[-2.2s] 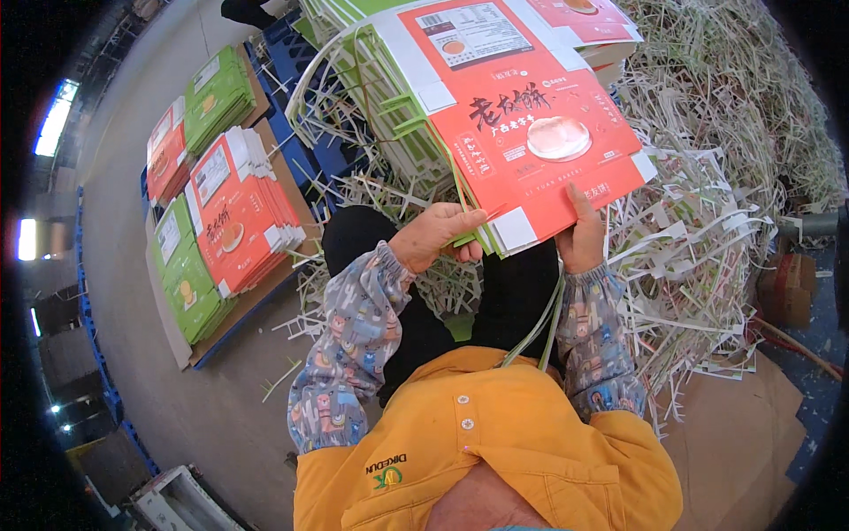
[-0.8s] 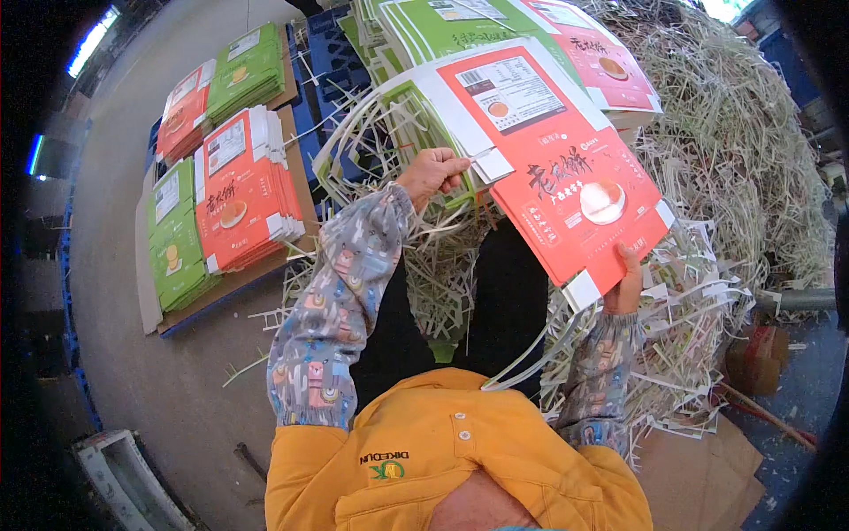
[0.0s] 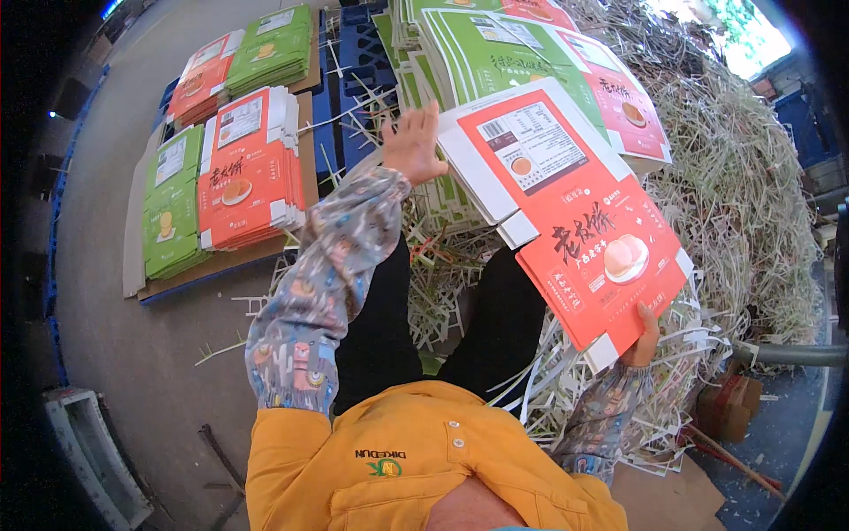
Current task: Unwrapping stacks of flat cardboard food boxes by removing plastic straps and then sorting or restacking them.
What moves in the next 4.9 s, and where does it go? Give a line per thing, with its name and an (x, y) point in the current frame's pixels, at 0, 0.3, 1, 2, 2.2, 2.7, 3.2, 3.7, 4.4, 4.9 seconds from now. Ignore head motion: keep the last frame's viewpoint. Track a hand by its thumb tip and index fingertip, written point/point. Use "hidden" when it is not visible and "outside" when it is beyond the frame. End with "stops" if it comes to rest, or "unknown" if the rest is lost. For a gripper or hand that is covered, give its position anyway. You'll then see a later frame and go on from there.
stack of red box blanks: (568, 206) (567, 206) (551, 219) (506, 232) (503, 232) (498, 236) (472, 246) (427, 250) (202, 250) (309, 144)
bunch of cardboard trim strips: (422, 113) (441, 114) (466, 86) (440, 90) (445, 88) (456, 90) (612, 192) (640, 118) (652, 124) (736, 376)
left hand: (443, 162)/(432, 101) (426, 151)/(435, 112) (415, 68)/(421, 35) (454, 238)/(448, 220) (458, 231)/(453, 217) (446, 236)/(445, 224) (409, 233)/(414, 212) (333, 265)/(339, 234) (157, 336)/(142, 308) (216, 189)/(196, 149)
right hand: (643, 304)/(636, 289) (644, 305)/(637, 287) (622, 325)/(611, 307) (602, 210)/(601, 203) (589, 201)/(579, 201) (587, 230)/(582, 240) (640, 218)/(644, 221) (723, 139)/(721, 144) (755, 192)/(740, 180) (783, 409)/(782, 412)

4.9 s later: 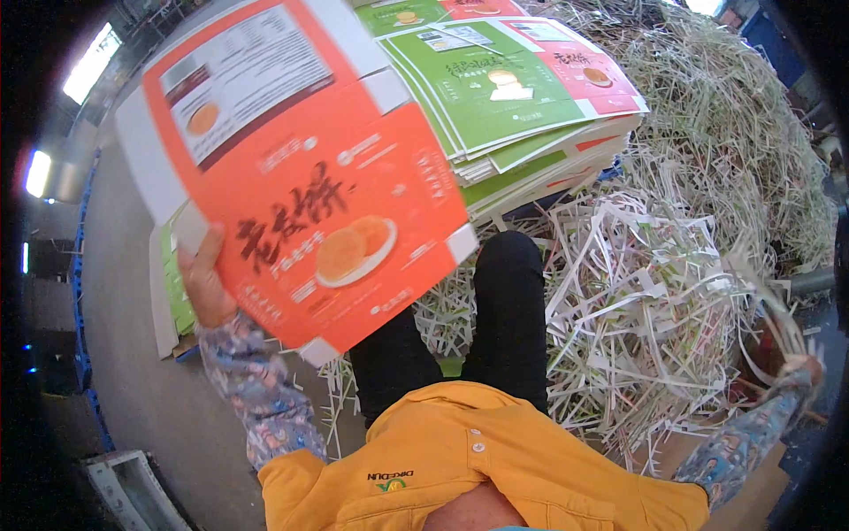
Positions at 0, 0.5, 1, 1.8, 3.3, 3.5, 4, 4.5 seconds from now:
stack of red box blanks: (285, 179) (480, 186) (478, 191) (437, 190) (247, 219) (247, 218) (245, 211) (245, 211)
left hand: (217, 228)/(196, 201) (428, 171)/(431, 161) (420, 191)/(417, 187) (418, 279)/(423, 269) (255, 261)/(252, 262) (254, 259)/(251, 262) (284, 220)/(282, 214) (458, 165)/(457, 155)
right hand: (824, 333)/(824, 337) (598, 209)/(581, 217) (557, 213)/(544, 215) (522, 229)/(514, 221) (426, 209)/(425, 217) (436, 214)/(435, 221) (485, 201)/(481, 206) (505, 152)/(502, 148)

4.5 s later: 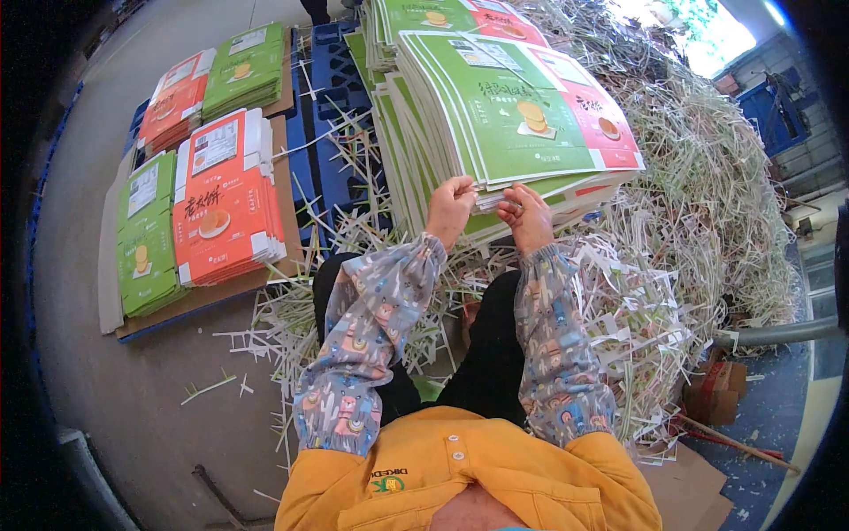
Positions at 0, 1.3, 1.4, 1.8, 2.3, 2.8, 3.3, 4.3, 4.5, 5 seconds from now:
left hand: (473, 193)/(472, 181) (466, 192)/(468, 186) (470, 191)/(472, 186) (474, 189)/(479, 180) (487, 202)/(490, 191) (479, 197)/(480, 185) (471, 195)/(470, 183) (467, 196)/(468, 181) (467, 196)/(470, 181) (469, 181)/(477, 167)
right hand: (522, 190)/(517, 184) (516, 169)/(516, 173) (509, 174)/(509, 179) (520, 163)/(516, 166) (527, 175)/(528, 180) (543, 163)/(543, 166) (529, 163)/(529, 166) (544, 150)/(541, 153) (529, 165)/(526, 168) (542, 148)/(535, 152)

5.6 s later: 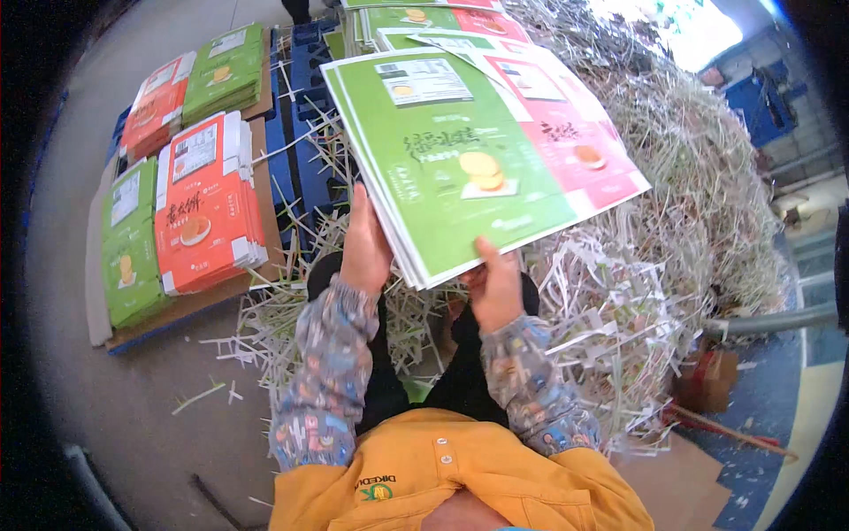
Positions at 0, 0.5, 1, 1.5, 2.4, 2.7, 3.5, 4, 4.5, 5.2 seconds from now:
stack of green box blanks: (448, 146) (394, 176) (388, 180) (388, 177) (385, 178) (384, 176) (427, 180) (442, 185) (464, 183) (489, 185)
stack of red box blanks: (564, 130) (542, 171) (537, 172) (539, 169) (534, 165) (533, 163) (558, 152) (562, 142) (577, 146) (592, 150)
bunch of cardboard trim strips: hidden hidden hidden hidden hidden hidden hidden hidden (512, 308) (529, 317)
left hand: (370, 189)/(402, 183) (318, 274)/(311, 264) (307, 275)/(311, 267) (321, 293)/(310, 271) (335, 321)/(312, 276) (323, 281)/(319, 269) (398, 264)/(401, 244) (457, 291)/(448, 267) (479, 292)/(465, 267) (501, 290)/(485, 260)
right hand: (489, 234)/(484, 230) (584, 271)/(582, 268) (614, 238)/(599, 233) (622, 246)/(597, 239) (618, 243)/(598, 237) (608, 235)/(599, 231) (588, 225)/(575, 213) (563, 245)/(546, 240) (544, 271)/(533, 259) (563, 275)/(555, 280)

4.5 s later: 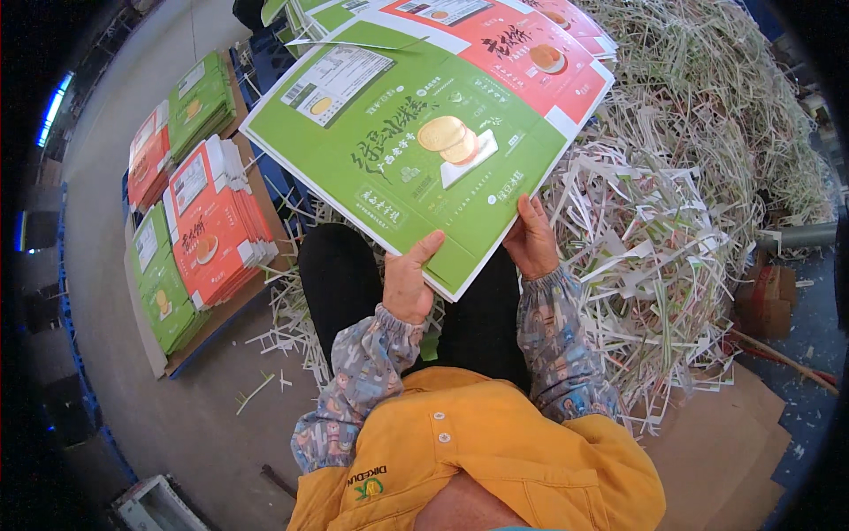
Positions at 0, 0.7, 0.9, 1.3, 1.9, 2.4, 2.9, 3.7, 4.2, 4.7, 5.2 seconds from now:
stack of green box blanks: (398, 126) (414, 119) (417, 122) (412, 119) (410, 122) (399, 128) (438, 128) (430, 133) (441, 139) (447, 145) (451, 153)
stack of red box blanks: (515, 44) (524, 40) (524, 40) (523, 39) (519, 39) (516, 48) (520, 28) (506, 39) (494, 38) stops
bunch of cardboard trim strips: (497, 246) (514, 253) (538, 226) (541, 221) (528, 253) hidden hidden hidden hidden hidden hidden
bunch of cardboard trim strips: hidden hidden hidden hidden hidden (403, 234) (347, 232) (336, 184) (321, 205) (282, 173) (290, 179)
left hand: (440, 237)/(427, 212) (456, 229)/(440, 200) (461, 231)/(445, 200) (466, 231)/(452, 202) (455, 223)/(443, 197) (448, 257)/(458, 250) (309, 282)/(308, 277) (376, 192)/(382, 192) (326, 254)/(325, 245) (310, 171)/(320, 166) (290, 209)/(288, 208)
right hand: (525, 196)/(510, 185) (548, 197)/(537, 204) (540, 200)/(530, 195) (548, 176)/(540, 166) (559, 199)/(566, 187) (516, 168)/(504, 161) (574, 153)/(554, 146) (557, 174)/(539, 167) (575, 171)/(553, 167) stops

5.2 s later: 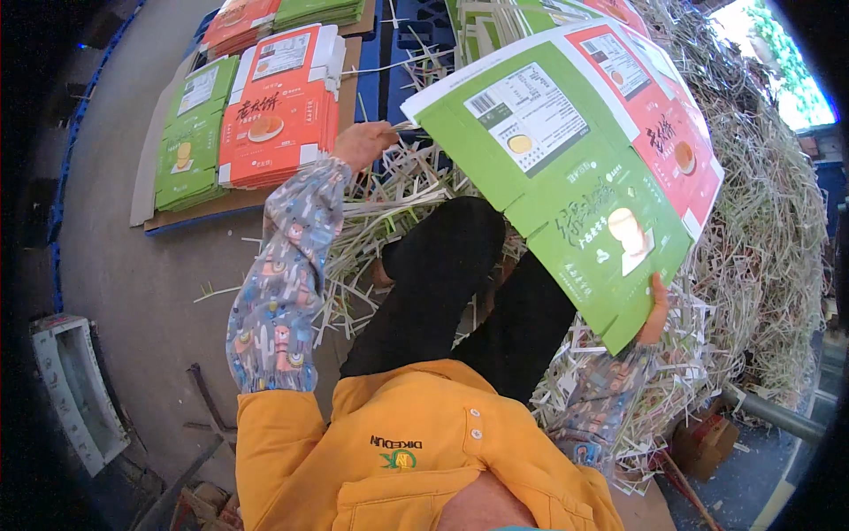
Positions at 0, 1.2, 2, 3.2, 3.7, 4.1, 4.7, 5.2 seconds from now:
stack of green box blanks: (570, 192) (571, 194) (520, 170) (457, 139) (448, 165) (440, 159) (245, 208) (511, 88)
stack of red box blanks: (659, 129) (661, 135) (650, 171) (634, 169) (629, 176) (635, 161) (641, 154) hidden
bunch of cardboard trim strips: (411, 117) (414, 85) hidden hidden hidden hidden hidden hidden
left hand: (394, 145)/(390, 142) (384, 58)/(360, 40) (471, 236)/(475, 215) (352, 186)/(364, 159) (357, 224)/(368, 199) (338, 220)/(348, 187) (165, 300)/(158, 245) (321, 206)/(319, 136)
right hand: (658, 276)/(641, 262) (653, 286)/(636, 270) (657, 290)/(647, 281) (658, 263)/(654, 252) (680, 236)/(700, 228) (551, 61)/(559, 44) (559, 38)/(563, 30) (696, 236)/(654, 214)

